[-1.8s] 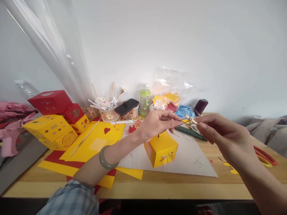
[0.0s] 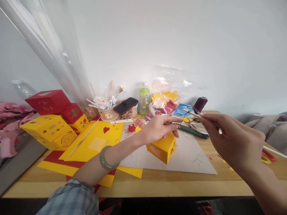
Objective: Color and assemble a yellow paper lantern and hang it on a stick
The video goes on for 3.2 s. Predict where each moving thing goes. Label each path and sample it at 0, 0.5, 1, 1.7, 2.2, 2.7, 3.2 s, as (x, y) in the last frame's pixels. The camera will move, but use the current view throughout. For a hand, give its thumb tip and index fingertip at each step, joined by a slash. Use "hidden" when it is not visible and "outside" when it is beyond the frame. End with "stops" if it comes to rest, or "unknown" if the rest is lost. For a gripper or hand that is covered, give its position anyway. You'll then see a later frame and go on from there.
yellow paper lantern with black string: (162, 147) (156, 129) (166, 144) stops
thin wooden stick: (196, 115) (190, 122) (198, 121) (188, 121) (187, 118) (186, 115) (185, 112)
left hand: (180, 126)/(186, 123) (177, 127)/(181, 110) (184, 128)/(177, 128) (173, 145)/(177, 139) (174, 147)/(177, 137) (177, 135)/(180, 123) (176, 135)/(172, 133)
right hand: (204, 119)/(203, 119) (194, 124)/(196, 128) (206, 121)/(195, 119) (190, 121)/(191, 131) unknown

